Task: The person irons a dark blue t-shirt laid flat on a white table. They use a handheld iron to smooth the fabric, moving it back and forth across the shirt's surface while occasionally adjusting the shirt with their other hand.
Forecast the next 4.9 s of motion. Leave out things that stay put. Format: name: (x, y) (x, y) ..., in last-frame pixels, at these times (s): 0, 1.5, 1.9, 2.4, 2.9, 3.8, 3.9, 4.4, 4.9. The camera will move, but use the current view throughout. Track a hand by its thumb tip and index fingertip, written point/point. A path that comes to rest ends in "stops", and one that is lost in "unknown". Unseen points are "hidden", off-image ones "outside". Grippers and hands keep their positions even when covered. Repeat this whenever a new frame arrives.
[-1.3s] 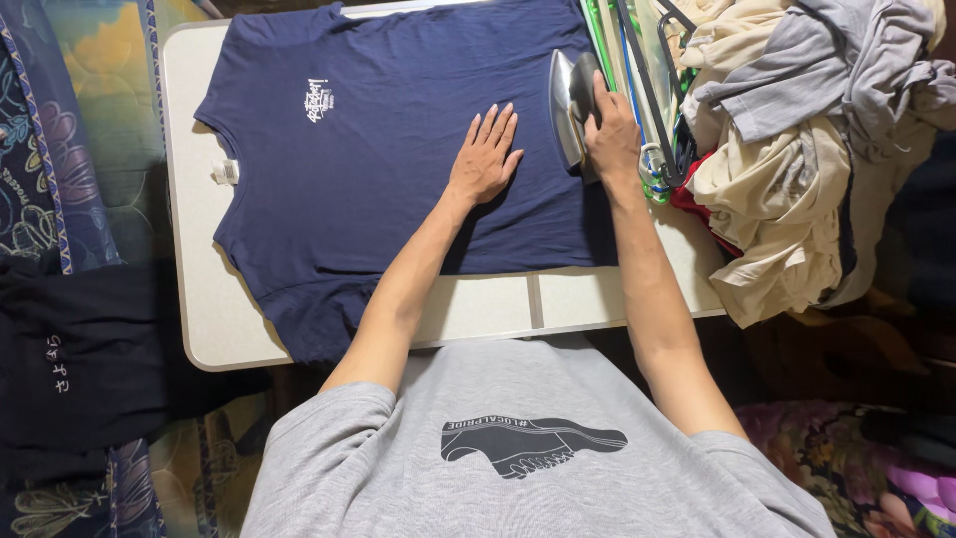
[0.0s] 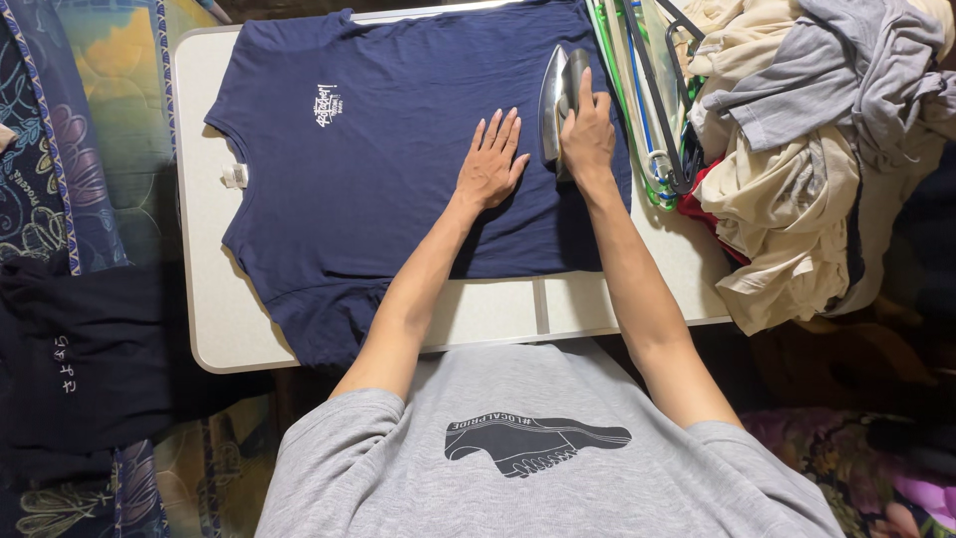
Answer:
silver iron with dark handle: (565, 105) (574, 122) (594, 122) (562, 129) (581, 119) (571, 120) (570, 120) (577, 123) (555, 128)
right hand: (571, 113)/(591, 69) (586, 132)/(600, 87) (598, 127)/(623, 87) (573, 135)/(585, 95) (589, 125)/(607, 84) (570, 119)/(595, 84) (574, 120)/(594, 84) (578, 122)/(601, 87) (563, 131)/(577, 96)

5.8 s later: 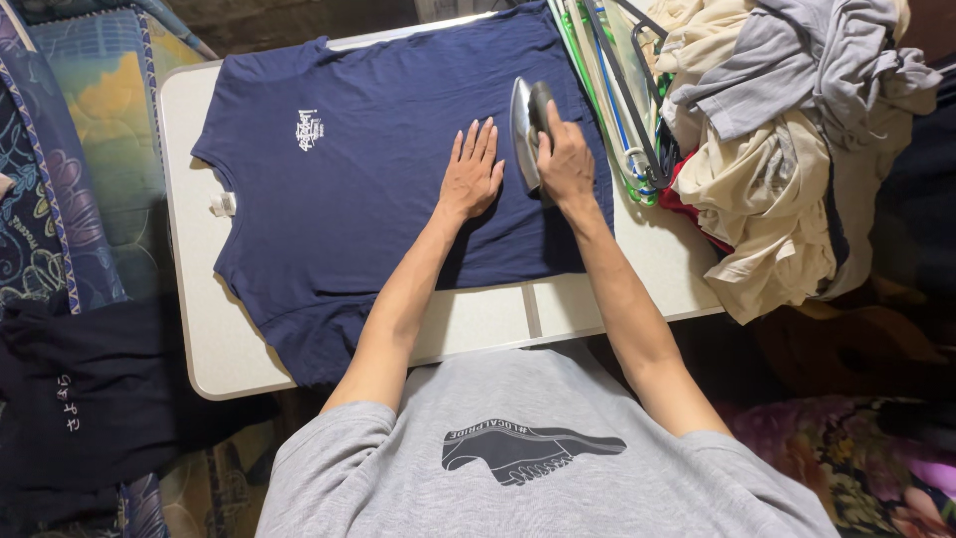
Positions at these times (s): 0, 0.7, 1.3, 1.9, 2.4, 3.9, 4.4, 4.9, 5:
silver iron with dark handle: (532, 133) (562, 149) (574, 151) (523, 141) (461, 166) (429, 175) (453, 151) (481, 130) (490, 129)
left hand: (501, 165)/(493, 129) (501, 164)/(491, 129) (478, 165)/(460, 132) (461, 176)/(439, 145) (429, 173)/(408, 144) (395, 170)/(373, 144) stops
right hand: (543, 136)/(553, 100) (573, 146)/(579, 109) (578, 147)/(595, 114) (529, 132)/(544, 98) (474, 164)/(468, 127) (440, 176)/(437, 138) (464, 148)/(466, 112) (490, 129)/(498, 94) (494, 126)/(508, 90)

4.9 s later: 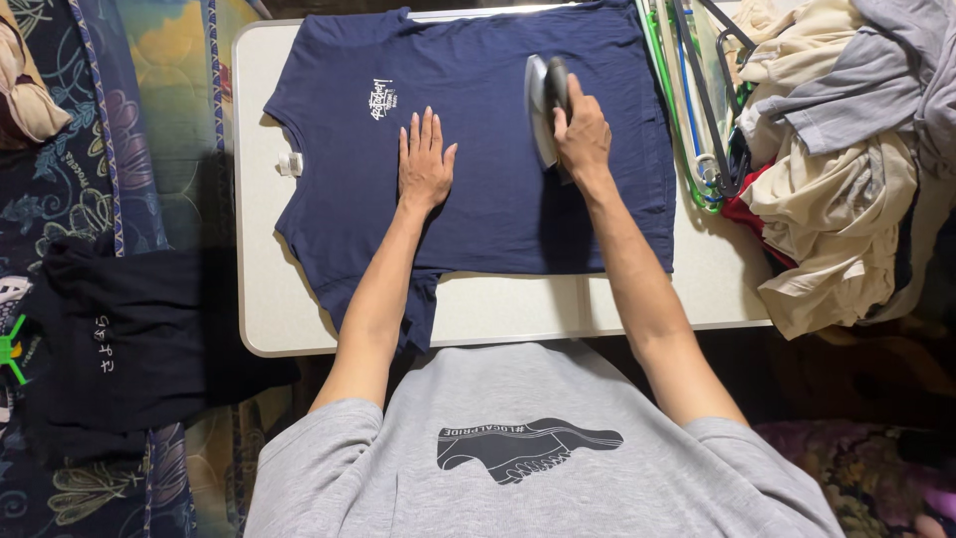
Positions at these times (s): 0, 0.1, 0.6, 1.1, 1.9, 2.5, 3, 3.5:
silver iron with dark handle: (548, 112) (557, 111) (562, 111) (562, 106) (500, 126) (472, 153) (467, 134) (474, 110)
left hand: (453, 148)/(433, 117) (454, 149)/(434, 118) (454, 148)/(434, 117) (454, 149)/(434, 118) (446, 149)/(428, 117) (420, 147)/(398, 117) stops
right hand: (557, 112)/(572, 76) (561, 109)/(582, 73) (567, 109)/(589, 75) (566, 103)/(590, 70) (515, 123)/(518, 86) (495, 148)/(475, 116) (485, 132)/(473, 96) (485, 110)/(484, 69)

